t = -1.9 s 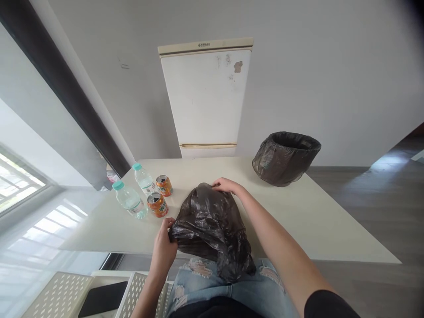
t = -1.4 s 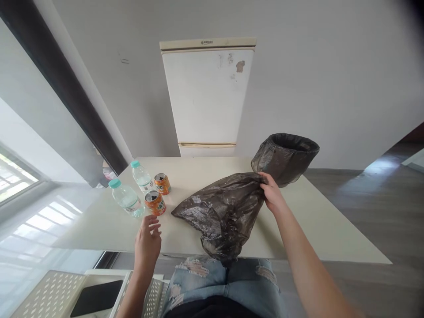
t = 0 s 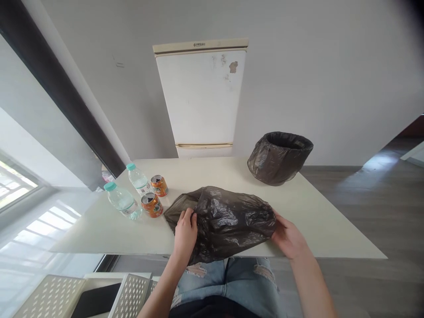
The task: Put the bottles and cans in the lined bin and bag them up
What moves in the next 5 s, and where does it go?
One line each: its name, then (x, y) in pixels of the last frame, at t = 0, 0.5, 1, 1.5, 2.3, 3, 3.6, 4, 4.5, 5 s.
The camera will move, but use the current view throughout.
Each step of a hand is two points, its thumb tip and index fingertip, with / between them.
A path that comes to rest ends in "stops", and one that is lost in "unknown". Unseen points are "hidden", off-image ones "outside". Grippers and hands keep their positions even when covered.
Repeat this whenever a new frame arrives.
loose black garbage bag: (224, 222) (221, 221) (206, 219) (229, 218) (242, 217) (239, 218) (240, 218) (235, 221) (237, 223) (237, 219)
left hand: (193, 214)/(196, 217) (177, 208)/(177, 203) (257, 247)/(255, 210) (218, 223)/(220, 215) (215, 210)/(220, 205) (224, 218)/(226, 204) (210, 220)/(206, 202) (198, 223)/(198, 204) (197, 229)/(200, 208) (198, 226)/(201, 210)
right hand: (271, 212)/(264, 205) (273, 210)/(271, 212) (253, 222)/(252, 218) (284, 213)/(282, 213) (272, 213)/(263, 202) (252, 218)/(248, 205) (275, 219)/(271, 206) (274, 217)/(273, 204) (277, 218)/(284, 224) (274, 208)/(265, 202)

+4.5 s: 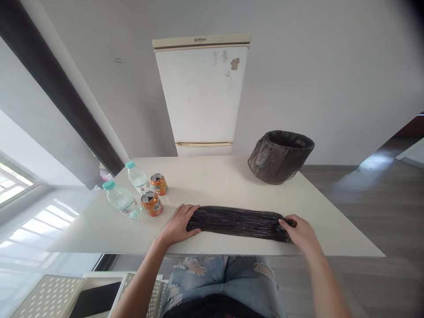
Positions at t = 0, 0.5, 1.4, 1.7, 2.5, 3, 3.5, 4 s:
loose black garbage bag: (238, 222) (239, 218) (223, 214) (223, 213) (218, 213) (219, 213) stops
left hand: (198, 228)/(201, 206) (199, 225)/(202, 209) (201, 228)/(202, 212) (200, 228)/(203, 213) (199, 225)/(202, 216) (214, 215)/(216, 198) (221, 216)/(220, 200) (222, 216)/(221, 200)
right hand: (278, 217)/(285, 223) (276, 207)/(266, 201) (216, 221)/(205, 202) (209, 224)/(207, 205) (228, 206)/(227, 191) (221, 207)/(215, 194) (222, 210)/(220, 197) (222, 210)/(219, 198)

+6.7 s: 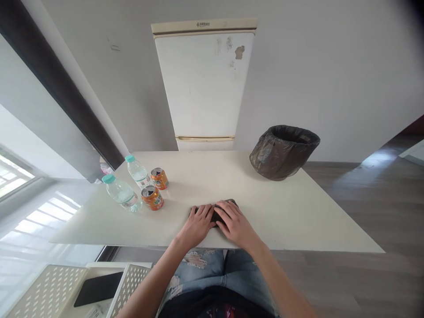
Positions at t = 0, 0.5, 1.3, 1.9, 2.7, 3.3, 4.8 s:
loose black garbage bag: (216, 213) (211, 215) (210, 214) (211, 215) (214, 215) (213, 215) (207, 213)
left hand: (215, 223)/(216, 210) (201, 218)/(204, 206) (225, 227)/(223, 206) (206, 220)/(203, 202) (193, 215)/(193, 200) (195, 222)/(196, 202) (201, 226)/(203, 209)
right hand: (221, 223)/(213, 210) (218, 223)/(216, 205) (223, 216)/(219, 202) (223, 216)/(220, 201) (244, 204)/(242, 197) (231, 210)/(230, 205) (219, 207)/(217, 192)

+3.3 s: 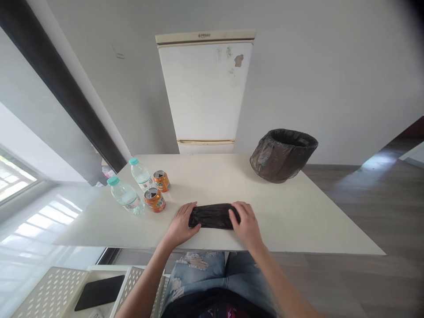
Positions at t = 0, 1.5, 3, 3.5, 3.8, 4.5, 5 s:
loose black garbage bag: (214, 216) (203, 215) (189, 220) stops
left hand: (197, 223)/(198, 203) (203, 227)/(204, 210) (187, 209)/(191, 201) (184, 207)/(190, 202) stops
right hand: (232, 211)/(231, 206) (220, 208)/(218, 193) (181, 237)/(182, 214) (187, 226)/(180, 213) stops

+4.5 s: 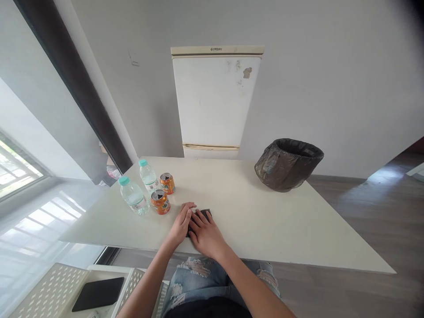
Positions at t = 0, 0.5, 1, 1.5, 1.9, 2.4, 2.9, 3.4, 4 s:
loose black garbage bag: (200, 222) (201, 222) (258, 211) (301, 216) (304, 219) stops
bin with black liner: (288, 164) (288, 164) (288, 164) (288, 164) (288, 164) (288, 164) (288, 164) (291, 162) (268, 168)
left hand: (190, 210)/(196, 207) (189, 210)/(195, 207) (190, 210)/(195, 207) (192, 209)/(197, 209) (193, 210)/(198, 210) (194, 212)/(198, 213) (197, 215)/(200, 217) stops
right hand: (190, 233)/(186, 217) (192, 231)/(188, 216) (253, 214)/(249, 204) (296, 221)/(288, 208) (309, 221)/(302, 213) (271, 233)/(272, 239) (224, 228)/(226, 231) (265, 164)/(266, 158) (267, 163)/(269, 160)

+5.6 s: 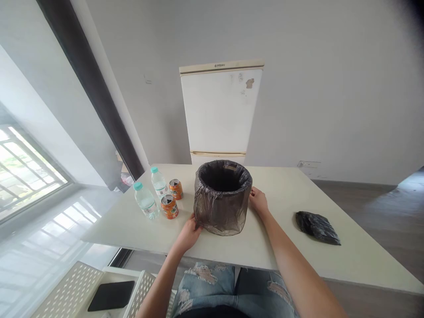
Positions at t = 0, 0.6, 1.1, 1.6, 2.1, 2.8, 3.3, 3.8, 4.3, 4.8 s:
clear bottle with teal cap: (146, 202) (146, 202) (144, 200) (149, 172) (219, 158) (223, 162) (224, 178) (221, 183) stops
clear bottle with teal cap: (159, 183) (159, 183) (159, 183) (159, 183) (159, 183) (159, 183) (159, 183) (159, 183) (159, 183) (158, 151)
left hand: (200, 225)/(206, 223) (179, 228)/(184, 235) (155, 206)/(142, 203) (176, 180)/(163, 173) (225, 172)/(217, 155) (220, 184)/(205, 164) (148, 202)/(150, 204) (154, 202)/(154, 202) stops
right hand: (250, 194)/(248, 195) (251, 196)/(249, 196) (250, 195)/(249, 196) (251, 194)/(249, 194) (258, 186)/(258, 187) (227, 152)/(245, 154) (224, 180)/(227, 175) (217, 171)/(219, 166) (148, 174)/(149, 173) (157, 137)/(159, 135)

